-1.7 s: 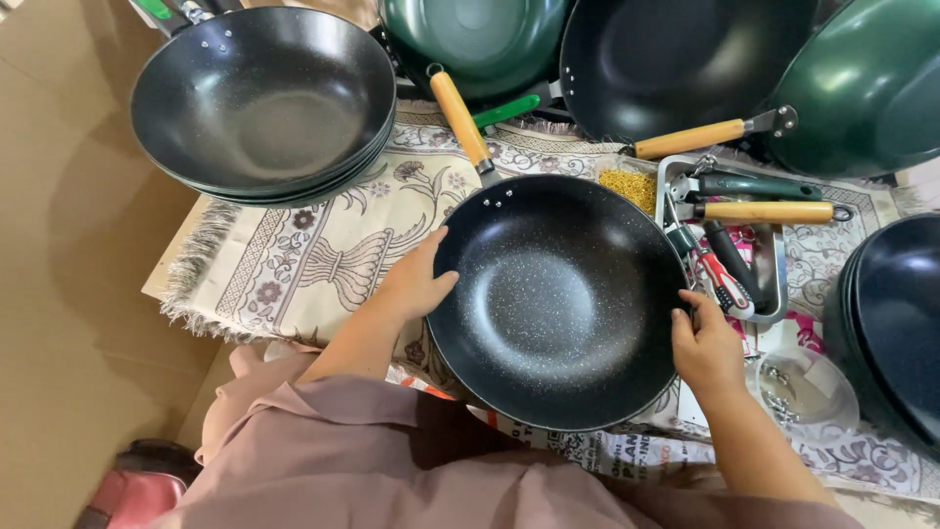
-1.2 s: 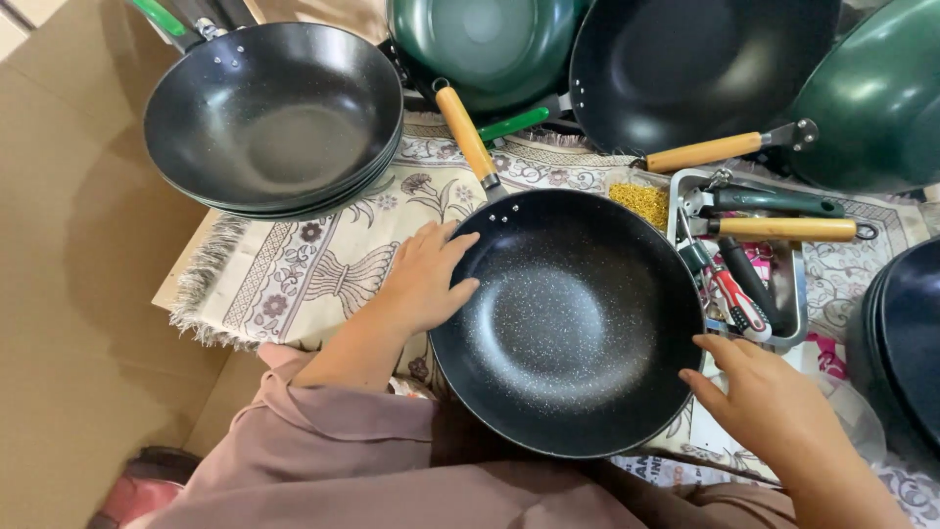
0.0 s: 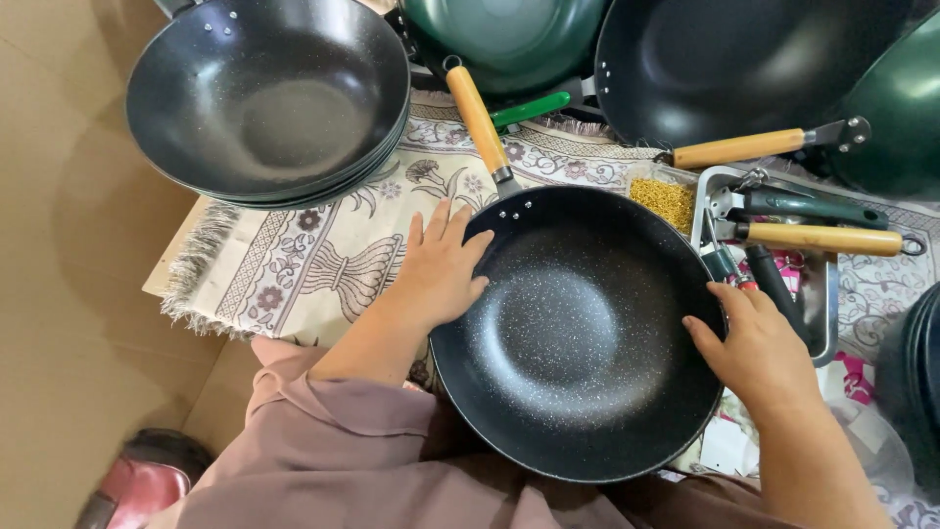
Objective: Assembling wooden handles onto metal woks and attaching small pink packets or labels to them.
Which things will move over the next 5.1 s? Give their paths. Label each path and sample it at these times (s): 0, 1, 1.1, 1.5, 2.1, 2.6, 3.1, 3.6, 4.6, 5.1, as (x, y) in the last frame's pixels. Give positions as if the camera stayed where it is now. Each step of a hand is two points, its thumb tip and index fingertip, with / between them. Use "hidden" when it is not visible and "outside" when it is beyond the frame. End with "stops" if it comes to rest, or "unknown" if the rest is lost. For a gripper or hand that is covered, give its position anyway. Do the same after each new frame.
speckled black wok with wooden handle: (576, 332) (584, 333) (585, 331) (580, 333) (573, 356) (553, 378) (499, 362) (486, 341) (472, 284) (474, 276)
left hand: (482, 283)/(486, 232) (455, 290)/(466, 252) (455, 291)/(465, 254) (447, 287)/(464, 243) (440, 314)/(462, 258) (431, 324)/(457, 269) (400, 326)/(402, 263) (403, 314)/(398, 259) (499, 431)/(553, 388) (485, 413)/(538, 370)
right hand: (696, 325)/(716, 288) (713, 317)/(728, 279) (714, 319)/(730, 280) (706, 358)/(733, 306) (698, 444)/(697, 423) (691, 368)/(703, 346) (714, 452)/(712, 428) (618, 436)/(615, 419) (754, 335)/(782, 297) (758, 348)/(777, 311)

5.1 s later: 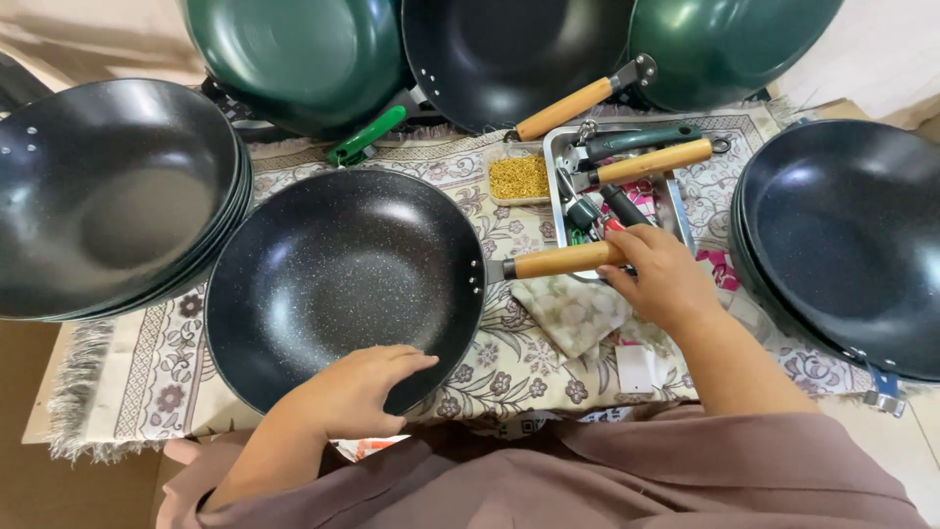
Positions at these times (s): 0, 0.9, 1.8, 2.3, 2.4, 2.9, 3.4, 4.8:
stars-and-stripes patterned handle: (611, 228) (611, 228) (611, 228) (611, 228) (611, 228) (611, 228) (619, 235) (644, 221)
left hand: (391, 420)/(430, 361) (528, 416)/(559, 367) (538, 407)/(562, 348) (512, 346)/(533, 285) (512, 343)/(530, 284) (502, 319)/(519, 266) (482, 353)/(502, 291) (478, 349)/(496, 314)
right hand: (606, 269)/(607, 232) (613, 341)/(608, 318) (591, 361)/(574, 318) (695, 250)/(681, 230) (691, 224)/(678, 206) (658, 238)/(653, 217) (629, 243)/(637, 221) (666, 214)/(666, 193)

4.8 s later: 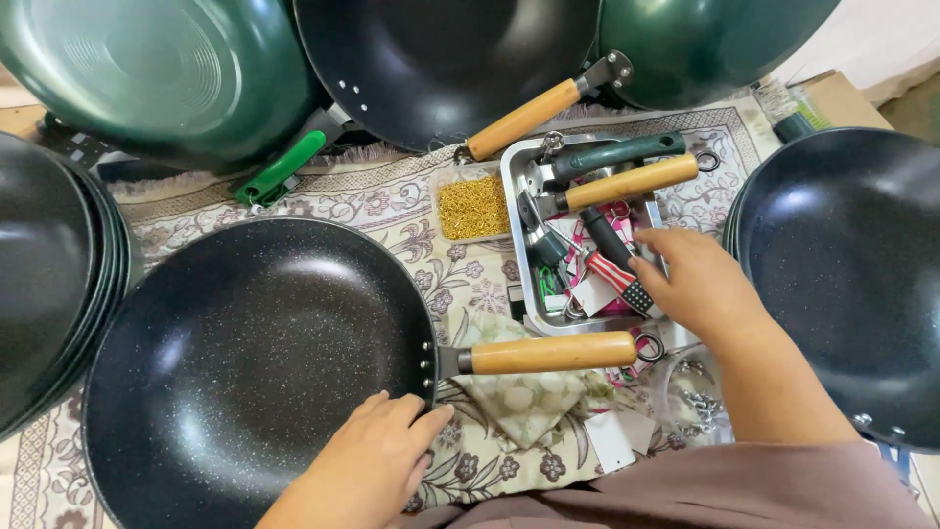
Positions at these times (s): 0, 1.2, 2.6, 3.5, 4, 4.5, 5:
small gold bead chain: hidden hidden hidden (464, 195) (481, 265) (486, 465) (497, 473)
left hand: (425, 458)/(444, 412) (437, 450)/(448, 388) (308, 505)/(302, 435) (314, 485)/(305, 416) (353, 477)/(346, 415) (471, 523)/(468, 460) (488, 517)/(489, 471)
right hand: (643, 266)/(642, 238) (641, 292)/(636, 263) (493, 229)/(481, 226) (473, 201)/(474, 203) (485, 256)/(483, 250) (506, 440)/(499, 441) (521, 457)/(512, 458)

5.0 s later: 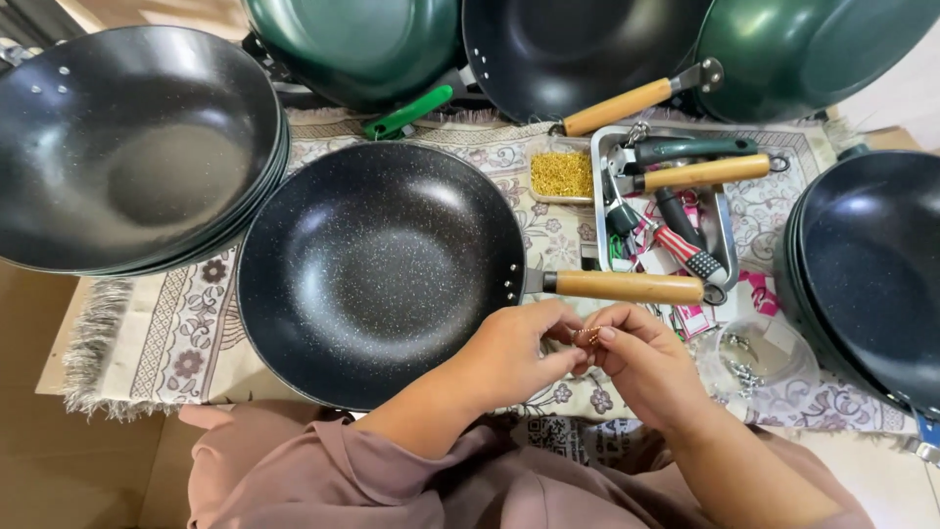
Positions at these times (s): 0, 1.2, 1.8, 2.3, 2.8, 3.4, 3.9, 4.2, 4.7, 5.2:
small gold bead chain: (586, 336) (572, 334) (586, 318) (574, 314) (584, 305) (556, 299) (572, 277) (605, 176) (574, 136) hidden
left hand: (578, 361)/(580, 332) (562, 320)/(564, 311) (566, 316)/(571, 308) (565, 314)/(579, 303) (545, 291)/(557, 278) (535, 288)/(544, 274) (505, 301)/(514, 284) (495, 309)/(504, 287) stops
right hand: (606, 331)/(597, 330) (600, 333)/(579, 333) (613, 322)/(602, 308) (573, 324)/(572, 317) (628, 302)/(610, 292) (585, 316)/(580, 286) (589, 281)/(584, 264) (620, 189)/(613, 174) (588, 132)/(578, 126) (555, 183)/(551, 178)

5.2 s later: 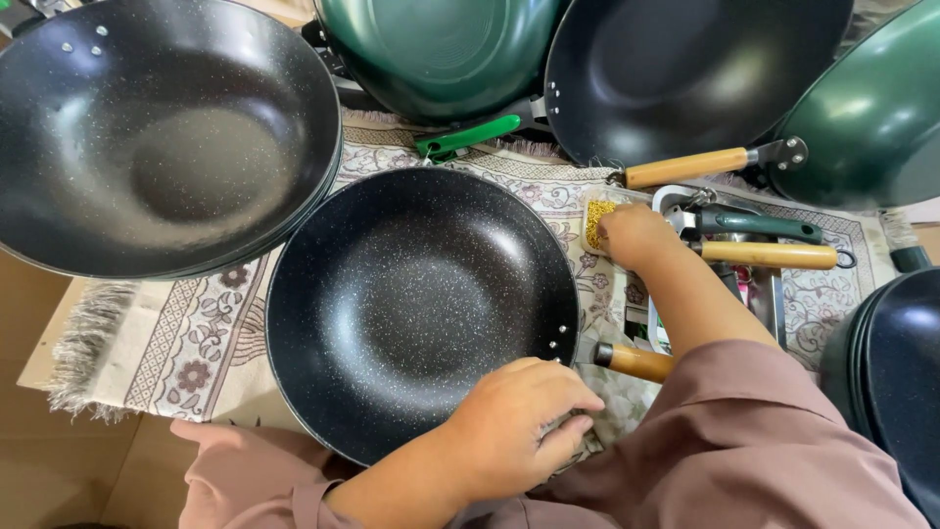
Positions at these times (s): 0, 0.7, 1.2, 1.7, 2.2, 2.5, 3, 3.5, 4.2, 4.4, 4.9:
small gold bead chain: hidden hidden hidden (629, 204) (674, 228) (622, 331) (608, 416) (605, 406) (601, 407) (598, 404) (622, 427)
left hand: (580, 427)/(593, 410) (581, 433)/(590, 414) (585, 434)/(596, 412) (588, 447)/(598, 424) (571, 411)/(584, 395) (577, 395)/(584, 371) (593, 448)/(599, 438) (584, 426)/(586, 419) (585, 420)/(589, 415) (582, 418)/(587, 414) (563, 383)/(566, 386)
right hand: (611, 243)/(605, 235) (623, 227)/(618, 227) (612, 239)/(609, 233) (643, 206)/(643, 201) (702, 213)/(698, 208) (660, 323)/(661, 320) (625, 413)/(619, 407) (624, 409)/(620, 405) (613, 405)/(612, 403) (612, 403)/(612, 400) (649, 388)/(633, 376)

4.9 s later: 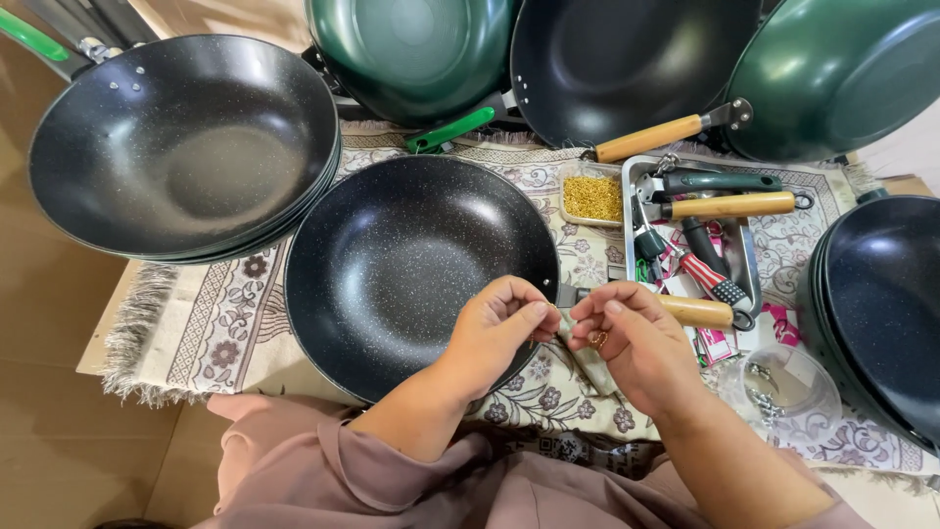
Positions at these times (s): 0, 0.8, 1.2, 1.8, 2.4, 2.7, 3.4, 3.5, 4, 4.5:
small gold bead chain: (593, 336) (621, 315) (732, 296) (697, 312) (580, 346) (581, 347) (583, 343) (586, 346) (617, 388) (734, 417)
left hand: (540, 304)/(543, 307) (541, 305)/(540, 304) (601, 240)/(601, 237) (649, 284)/(663, 268) (577, 356)/(587, 327) (573, 348)/(584, 344) (569, 341)/(572, 337) (573, 344)/(571, 338) (615, 394)/(613, 385) (678, 444)/(685, 441)
right hand: (614, 304)/(599, 294) (697, 283)/(657, 276) (788, 282)/(771, 265) (781, 275)/(757, 269) (704, 316)/(637, 313) (694, 304)/(632, 306) (684, 309)/(622, 314) (660, 319)/(622, 320) (620, 404)/(621, 387) (751, 436)/(740, 425)

